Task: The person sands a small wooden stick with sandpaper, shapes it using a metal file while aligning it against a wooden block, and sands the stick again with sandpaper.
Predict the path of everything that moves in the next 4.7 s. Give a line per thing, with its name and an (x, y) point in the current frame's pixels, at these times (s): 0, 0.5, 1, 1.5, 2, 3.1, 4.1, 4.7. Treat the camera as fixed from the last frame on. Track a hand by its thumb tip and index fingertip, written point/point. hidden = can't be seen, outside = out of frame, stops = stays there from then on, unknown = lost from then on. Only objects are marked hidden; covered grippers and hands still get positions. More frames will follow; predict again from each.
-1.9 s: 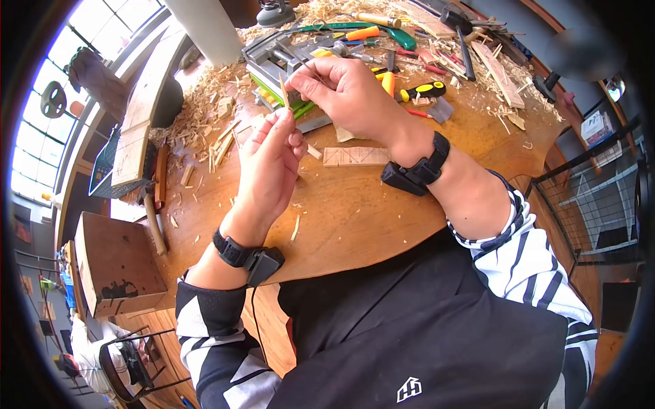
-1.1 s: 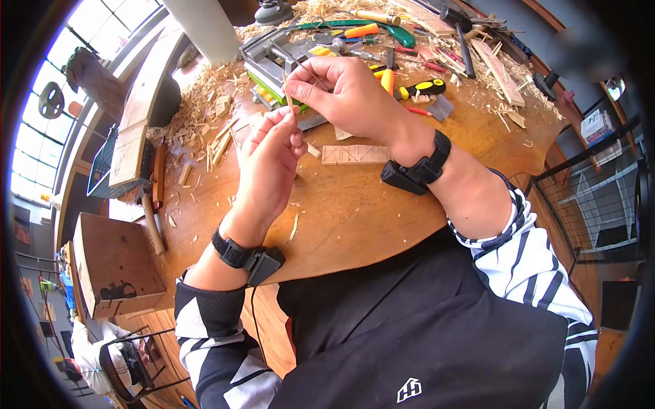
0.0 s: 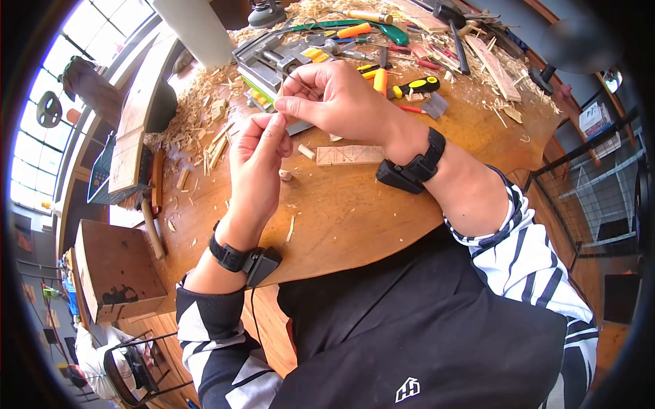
small thin wooden stick: (280, 102) (275, 101) (279, 99) (279, 97) (285, 99) (284, 113) (282, 111) (329, 146)
slim metal needle file: (288, 75) (283, 71) (285, 61) (285, 61) (292, 61) (300, 80) (275, 98) (327, 120)
left hand: (276, 119)/(286, 118) (271, 117)/(282, 116) (270, 119)/(283, 120) (274, 119)/(286, 119) (277, 119)/(289, 119) (285, 125)/(284, 125) (263, 118)/(273, 120) (311, 147)/(308, 148)
right hand: (280, 110)/(282, 109) (277, 103)/(278, 100) (285, 81)/(288, 81) (290, 75)/(291, 77) (290, 79)/(291, 81) (284, 114)/(287, 113) (296, 101)/(303, 103) (349, 120)/(337, 114)

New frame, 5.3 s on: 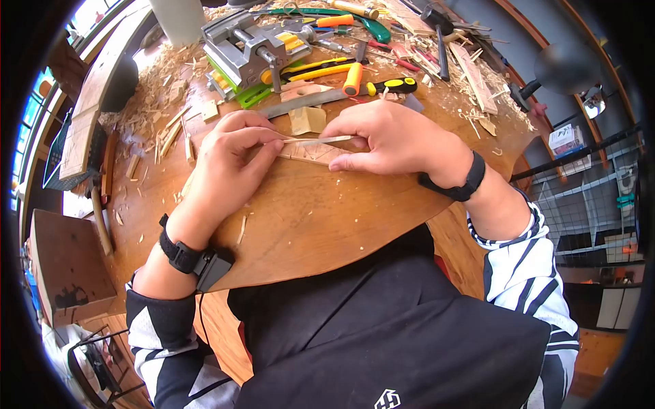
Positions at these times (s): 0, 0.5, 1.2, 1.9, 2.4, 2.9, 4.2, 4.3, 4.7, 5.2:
small thin wooden stick: (295, 142) (302, 149) (290, 155) (298, 157) (300, 159) (304, 161) stops
slim metal needle file: (325, 140) (321, 142) (305, 149) (309, 149) (312, 143) (312, 149) (307, 158) stops
left hand: (277, 145)/(278, 139) (281, 158)/(281, 154) (279, 158)/(277, 157) (284, 164)/(280, 148) (280, 165)/(277, 155) (283, 168)/(281, 157) (284, 167)/(278, 164) stops
right hand: (340, 160)/(334, 143) (333, 164)/(331, 143) (322, 160)/(329, 149) (326, 161)/(331, 150) (328, 158)/(330, 147) (334, 153)/(328, 149) (332, 157)/(326, 150) stops

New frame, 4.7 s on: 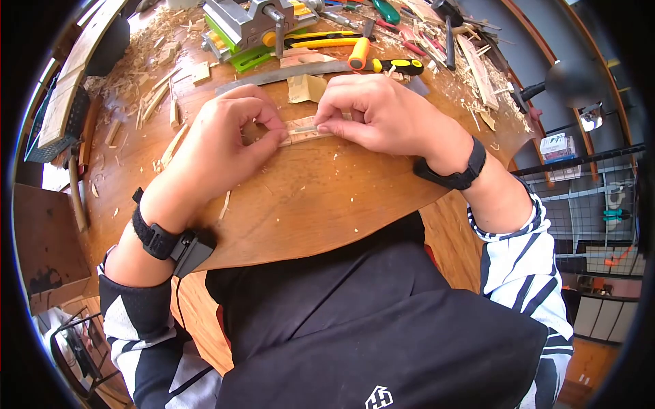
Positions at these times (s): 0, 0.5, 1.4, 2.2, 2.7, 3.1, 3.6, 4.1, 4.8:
slim metal needle file: (306, 128) (306, 129) (305, 128) (303, 128) (305, 127) (307, 126) (329, 76) (335, 32) hidden
left hand: (275, 135)/(270, 133) (272, 136)/(269, 132) (274, 135)/(268, 132) (276, 134)/(271, 130) (277, 133)/(269, 130) (276, 132)/(272, 130) (276, 135)/(271, 131) (269, 134)/(265, 131) (284, 131)/(284, 124)
right hand: (329, 127)/(327, 120) (329, 128)/(330, 119) (325, 126)/(324, 118) (324, 125)/(322, 119) (327, 124)/(324, 118) (328, 120)/(326, 115) (339, 91)/(341, 85) (350, 32)/(348, 25) (318, 89)/(313, 68)

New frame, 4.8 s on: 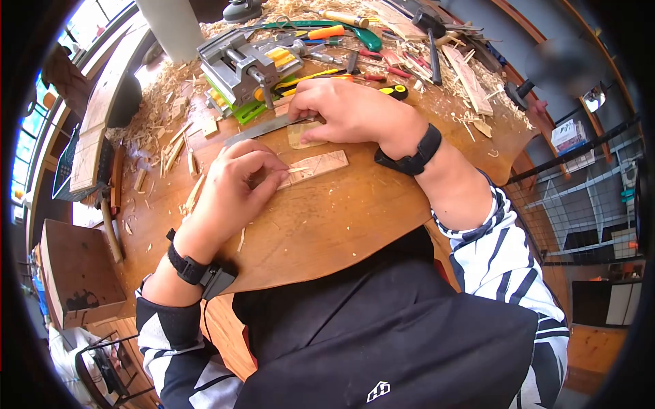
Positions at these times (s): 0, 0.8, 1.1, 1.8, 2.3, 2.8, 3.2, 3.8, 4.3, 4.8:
small thin wooden stick: (298, 170) (273, 135) (251, 114) (214, 102) (226, 110) (221, 100) (223, 106) (229, 109) stops
small piece of tan sandpaper: (305, 134) (302, 119) (281, 107) (209, 97) (237, 99) (250, 67) (236, 97) (245, 95) (247, 95) (247, 101)
left hand: (280, 177)/(280, 171) (261, 146)/(261, 142) (239, 130)/(244, 124) (207, 116)/(212, 115) (231, 122)/(230, 120) (218, 116)/(222, 115) (221, 119)/(222, 113) (227, 120)/(227, 117) (228, 120)/(229, 119) (230, 122)/(233, 122)
right hand: (306, 135)/(300, 117) (301, 125)/(306, 115) (275, 94)/(290, 96) (226, 103)/(211, 93) (228, 106)/(227, 104) (247, 71)/(244, 75) (234, 99)/(232, 102) (231, 103)/(232, 100) (233, 105)/(234, 104) (234, 114)/(239, 115)

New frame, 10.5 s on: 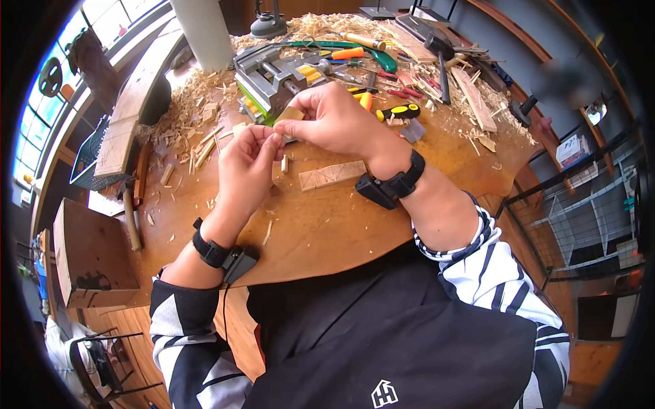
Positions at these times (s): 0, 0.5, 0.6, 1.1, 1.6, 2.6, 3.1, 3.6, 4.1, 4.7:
small thin wooden stick: (277, 132) (276, 124) (273, 128) (278, 118) (275, 124) (274, 126) (279, 120) stops
small piece of tan sandpaper: (289, 117) (287, 104) (286, 113) (295, 94) (290, 105) (288, 110) (294, 98) stops
right hand: (279, 121)/(286, 121) (274, 112)/(280, 113) (274, 124)/(281, 125) (281, 102)/(286, 105) (277, 116)/(286, 118) (276, 116)/(288, 122) (281, 105)/(291, 111) (279, 105)/(287, 108) (275, 110)/(283, 113) (275, 112)/(285, 113)

